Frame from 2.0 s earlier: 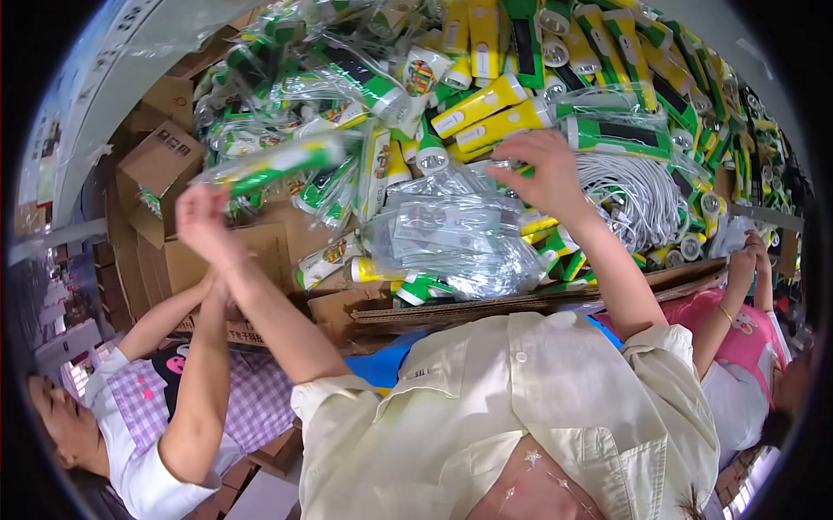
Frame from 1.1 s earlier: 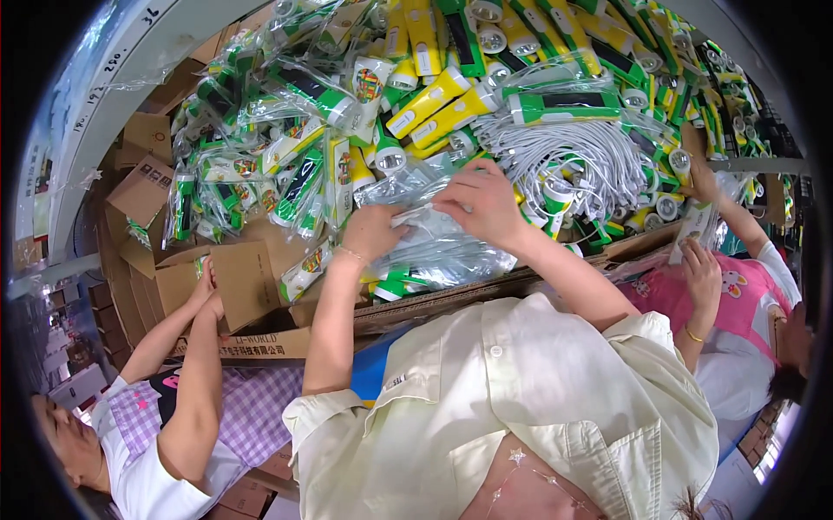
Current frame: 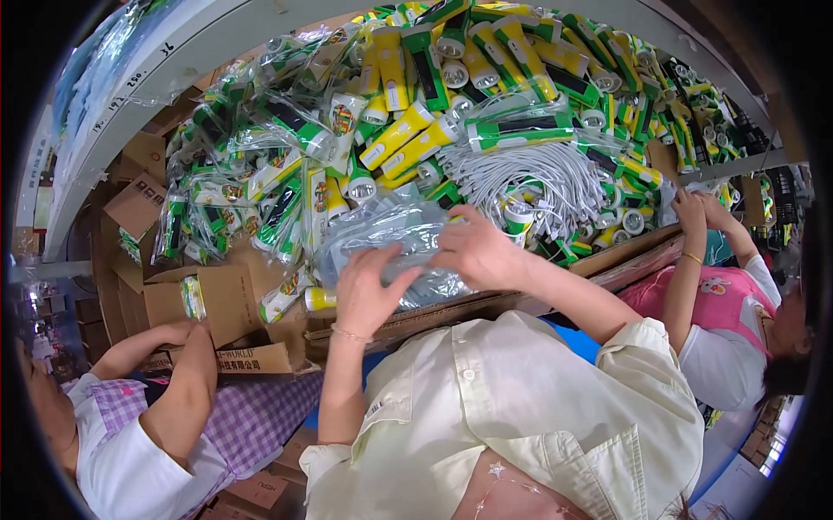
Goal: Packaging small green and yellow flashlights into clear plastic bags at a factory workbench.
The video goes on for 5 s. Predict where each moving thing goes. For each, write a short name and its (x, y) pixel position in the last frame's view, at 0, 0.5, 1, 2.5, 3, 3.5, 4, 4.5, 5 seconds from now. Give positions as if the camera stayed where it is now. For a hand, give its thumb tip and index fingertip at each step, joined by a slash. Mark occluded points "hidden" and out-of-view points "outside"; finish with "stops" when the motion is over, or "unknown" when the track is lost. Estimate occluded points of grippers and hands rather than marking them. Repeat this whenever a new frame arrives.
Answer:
clear plastic bag: (414, 264) (380, 230) (391, 243) (421, 252) (419, 250) (415, 248) (403, 256) (324, 221) (191, 190)
green and yellow flashlight: (426, 69) (426, 69) (430, 65) (423, 252) (423, 250) (419, 250) (408, 256) (324, 221) (191, 190)
short white cable: hidden hidden hidden (515, 168) (367, 165) (419, 229) hidden hidden hidden
left hand: (399, 259)/(395, 254) (333, 269)/(330, 268) (348, 254)/(339, 265) (367, 250)/(362, 249) (367, 243)/(362, 249) (378, 243)/(374, 245) (368, 256)/(369, 252) (244, 241)/(246, 244) (210, 187)/(204, 182)
right hand: (457, 268)/(440, 265) (436, 189)/(445, 182) (416, 67)/(437, 46) (527, 172)/(522, 168) (421, 180)/(400, 162) (462, 236)/(462, 236) (369, 249)/(373, 239) (408, 217)/(408, 207) (379, 224)/(380, 215)

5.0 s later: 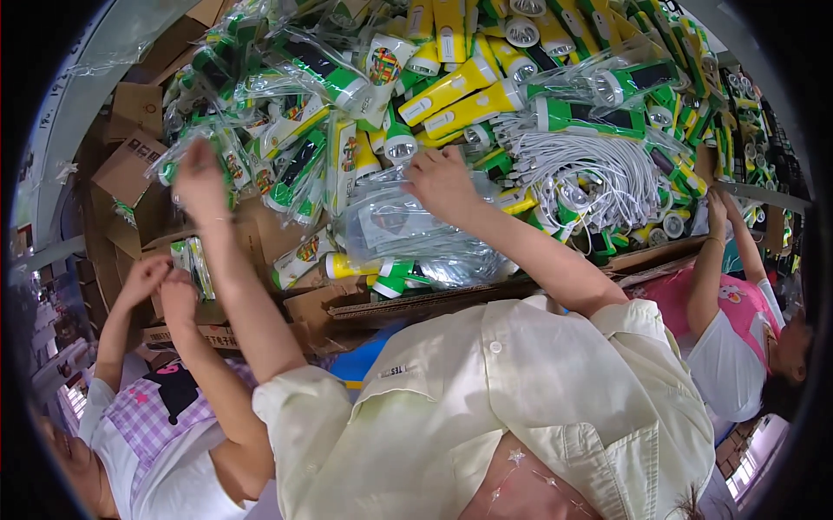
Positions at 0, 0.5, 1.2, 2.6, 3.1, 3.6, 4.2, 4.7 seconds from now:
clear plastic bag: hidden (388, 180) (439, 226) (434, 221) (428, 203) (430, 232) (448, 226) (458, 226)
green and yellow flashlight: hidden hidden (504, 13) (504, 13) (480, 1) (442, 219) (457, 229) (463, 228)
left hand: (207, 148)/(200, 142) (395, 218)/(380, 190) (413, 266)/(400, 202) (365, 235)/(354, 241) (381, 214)/(365, 233) (397, 222)/(396, 209) (404, 220)/(396, 218) (398, 223)/(395, 228)
right hand: (410, 188)/(412, 177) (405, 203)/(403, 193) (473, 217)/(471, 214) (524, 214)/(520, 211) (464, 21)/(491, 3) (468, 215)/(441, 192) (483, 221)/(470, 202) (562, 163)/(567, 163)

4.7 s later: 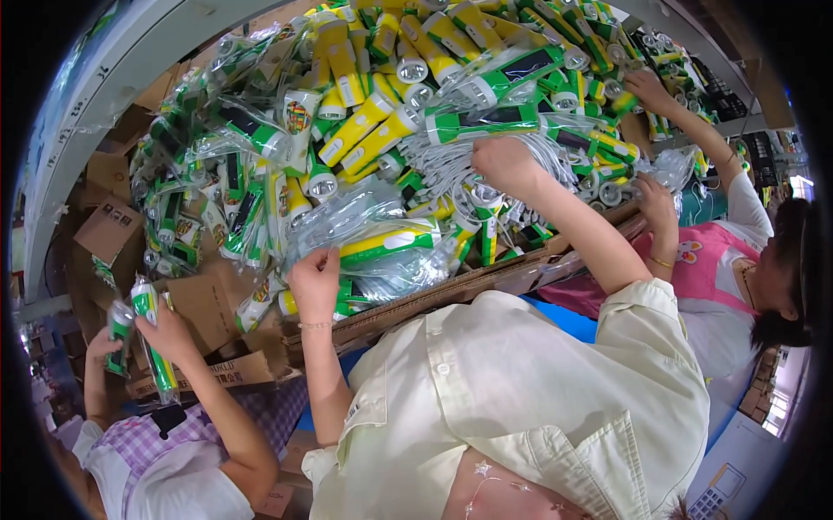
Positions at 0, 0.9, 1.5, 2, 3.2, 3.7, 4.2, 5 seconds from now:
clear plastic bag: (387, 242) (388, 241) (386, 243) (374, 243) (233, 219) (156, 206) stops
green and yellow flashlight: (388, 242) (388, 241) (388, 243) (377, 242) (230, 222) (156, 206) stops
short white cable: hidden (477, 174) (418, 154) (364, 239) hidden hidden hidden hidden
clear plastic bag: hidden hidden hidden hidden hidden hidden (340, 222) (381, 249)
left hand: (333, 247)/(333, 254) (341, 241)/(335, 260) (342, 243)/(335, 257) (340, 232)/(335, 228) (162, 238)/(163, 240) (232, 201)/(228, 194) (342, 241)/(326, 231) (373, 242)/(370, 234)
right hand: (480, 168)/(485, 167) (478, 187)/(490, 173) (433, 161)/(427, 153) (392, 239)/(385, 238) (350, 196)/(350, 180) (353, 217)/(355, 208) (350, 225)/(351, 215) (390, 236)/(385, 232)

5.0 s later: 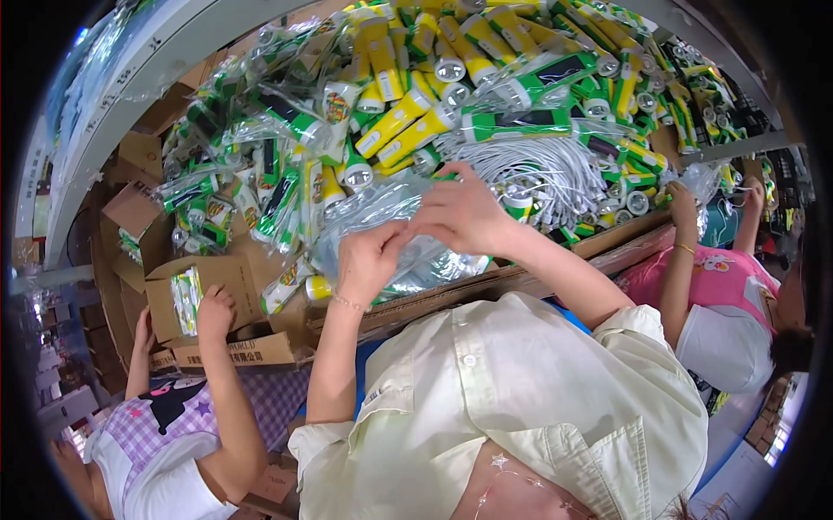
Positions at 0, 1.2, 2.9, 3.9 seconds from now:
clear plastic bag: (414, 240) (405, 247) (408, 224) (397, 224)
green and yellow flashlight: (394, 123) (391, 128) (412, 221) (401, 224)
left hand: (406, 233)/(403, 225) (355, 260)/(350, 254) (360, 244)/(359, 238) (364, 222)/(358, 225)
right hand: (423, 228)/(419, 223) (406, 137)/(401, 117) (463, 211)/(454, 204) (383, 217)/(374, 208)

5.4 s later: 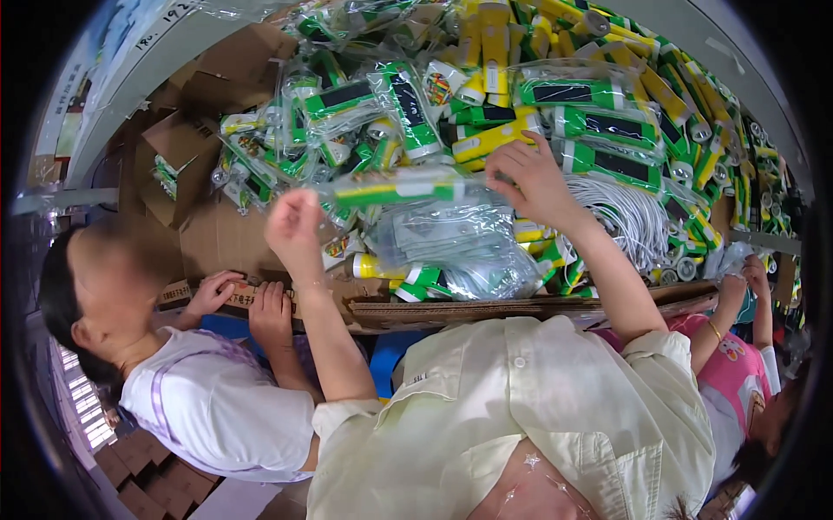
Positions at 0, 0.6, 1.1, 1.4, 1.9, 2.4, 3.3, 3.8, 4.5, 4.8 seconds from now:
clear plastic bag: (397, 190) (236, 158) (236, 158) (236, 158) (236, 158) (236, 158) (236, 158) (236, 158) (236, 158) hidden
green and yellow flashlight: (397, 192) (236, 158) (236, 158) (236, 158) (236, 158) (236, 158) (236, 158) (236, 158) (236, 158) hidden
clear plastic bag: hidden hidden (445, 236) (487, 251) (491, 273) (462, 251) (464, 248) (484, 235) (468, 236) (473, 236)
green and yellow flashlight: hidden hidden hidden hidden hidden hidden (493, 242) (487, 234) (471, 237) (473, 236)
short white cable: hidden hidden hidden hidden hidden hidden hidden hidden (583, 214) (543, 147)
left hand: (302, 192)/(303, 193) (301, 126)/(301, 111) (428, 253)/(419, 223) (483, 251)/(483, 220) (465, 268)/(459, 262) (416, 248)/(406, 245) (431, 230)/(421, 243) (434, 240)/(435, 228) (425, 227)/(424, 229) (432, 222)/(429, 237)
right hand: (490, 184)/(493, 172) (450, 204)/(451, 194) (469, 228)/(471, 224) (506, 236)/(506, 233) (538, 262)/(524, 262) (538, 255)/(533, 251) (495, 250)/(483, 221) (496, 250)/(487, 229) (594, 225)/(599, 223) (599, 179)/(591, 170)

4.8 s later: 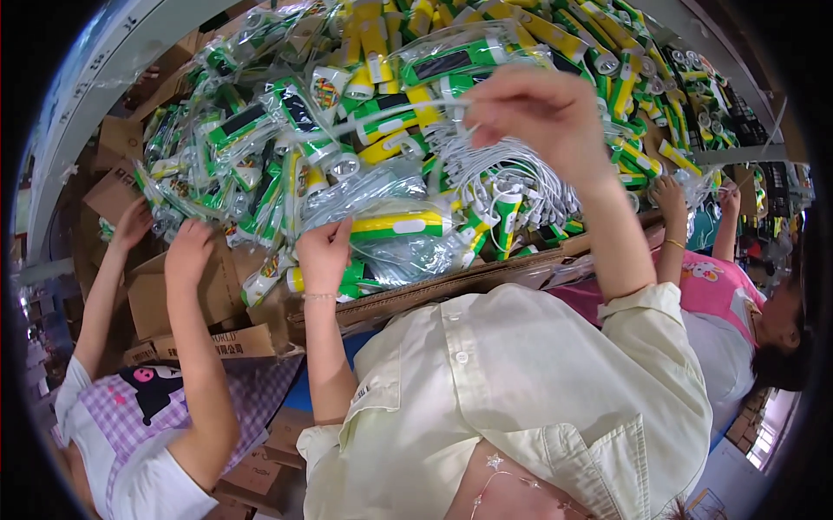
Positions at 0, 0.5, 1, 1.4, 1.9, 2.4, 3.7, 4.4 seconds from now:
clear plastic bag: (397, 225) (394, 219) (404, 223) (388, 228) (194, 181) (186, 208) (186, 208) hidden
green and yellow flashlight: (397, 225) (394, 219) (409, 223) (392, 227) (194, 184) (186, 208) (186, 208) hidden
short white cable: (404, 108) (393, 204) (388, 212) hidden hidden hidden hidden hidden
left hand: (349, 219)/(351, 234) (348, 217)/(352, 225) (358, 231)/(363, 224) (343, 227)/(344, 230) (119, 208)/(124, 210) (239, 170)/(236, 150) (397, 247)/(391, 242) (366, 242)/(359, 239)
right hand: (473, 122)/(461, 116) (433, 208)/(429, 206) (431, 207)/(430, 199) (361, 221)/(362, 210) (384, 176)/(385, 162) (369, 201)/(369, 195) (416, 238)/(410, 236) (447, 236)/(441, 229)

